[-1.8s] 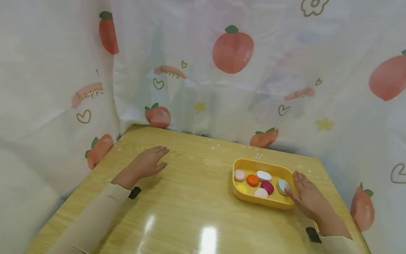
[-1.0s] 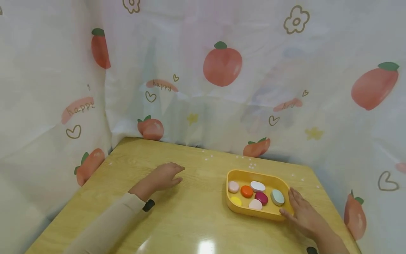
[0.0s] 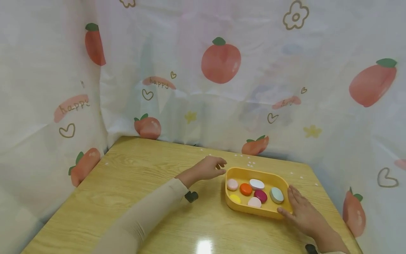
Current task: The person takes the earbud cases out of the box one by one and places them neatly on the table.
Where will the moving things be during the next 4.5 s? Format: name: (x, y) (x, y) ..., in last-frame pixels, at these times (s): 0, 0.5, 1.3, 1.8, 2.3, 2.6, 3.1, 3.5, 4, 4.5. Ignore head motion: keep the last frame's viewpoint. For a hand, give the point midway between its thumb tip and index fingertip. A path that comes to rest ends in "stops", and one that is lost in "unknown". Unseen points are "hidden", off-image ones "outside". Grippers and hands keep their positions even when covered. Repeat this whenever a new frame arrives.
orange round earbud case: (246, 189) (246, 189) (246, 189) (246, 189) (247, 190) (247, 191) (248, 191) (249, 188) (248, 180) (240, 176)
left hand: (234, 167) (246, 172) (257, 181) (256, 183) (257, 186) (256, 188) (256, 188) (256, 186) (257, 179) (250, 174)

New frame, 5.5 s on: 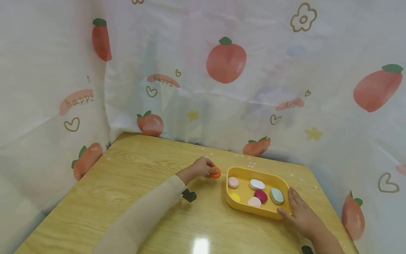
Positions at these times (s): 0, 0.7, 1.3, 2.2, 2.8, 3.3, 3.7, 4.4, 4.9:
orange round earbud case: (214, 172) (206, 174) stops
left hand: (225, 170) (216, 171) (216, 172) (224, 162) (241, 165) (247, 170) (251, 176) (254, 187) unknown

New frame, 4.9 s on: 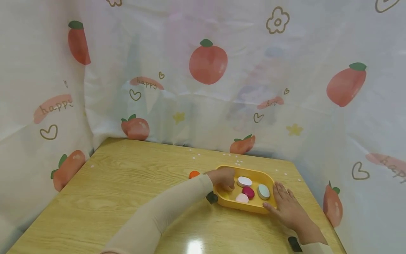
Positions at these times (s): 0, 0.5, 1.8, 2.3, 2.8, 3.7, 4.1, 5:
pale pink round earbud case: (227, 184) (233, 187) (236, 179) (233, 176) (225, 174) (204, 168) (197, 170) (185, 172)

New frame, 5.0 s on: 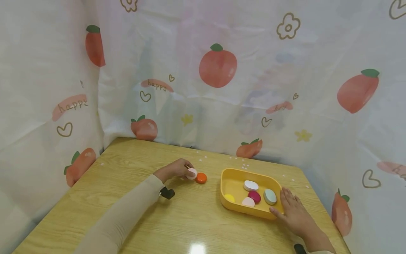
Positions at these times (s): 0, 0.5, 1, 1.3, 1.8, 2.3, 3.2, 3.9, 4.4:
left hand: (202, 173) (198, 174) (197, 174) (197, 174) (198, 174) (197, 174) (197, 165) (214, 163) (228, 163)

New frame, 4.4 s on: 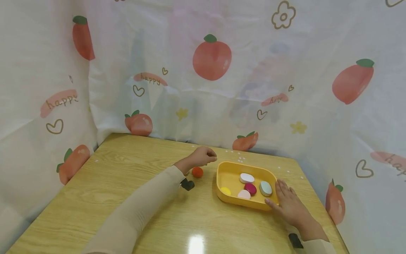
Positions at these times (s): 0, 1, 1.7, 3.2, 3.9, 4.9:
left hand: (224, 158) (244, 165) (251, 170) (259, 183) (257, 184) (253, 184)

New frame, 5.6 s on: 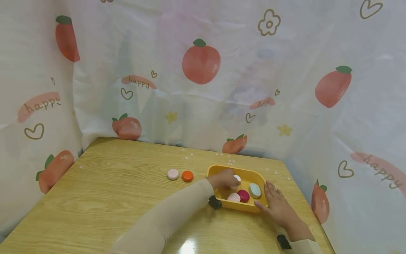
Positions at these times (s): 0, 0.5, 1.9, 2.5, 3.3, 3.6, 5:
white oval earbud case: (237, 179) (234, 178) (212, 164) (194, 161) (179, 163) (173, 163) (160, 169)
left hand: (244, 183) (243, 180) (223, 164) (205, 161) (189, 163) (184, 163) (171, 168)

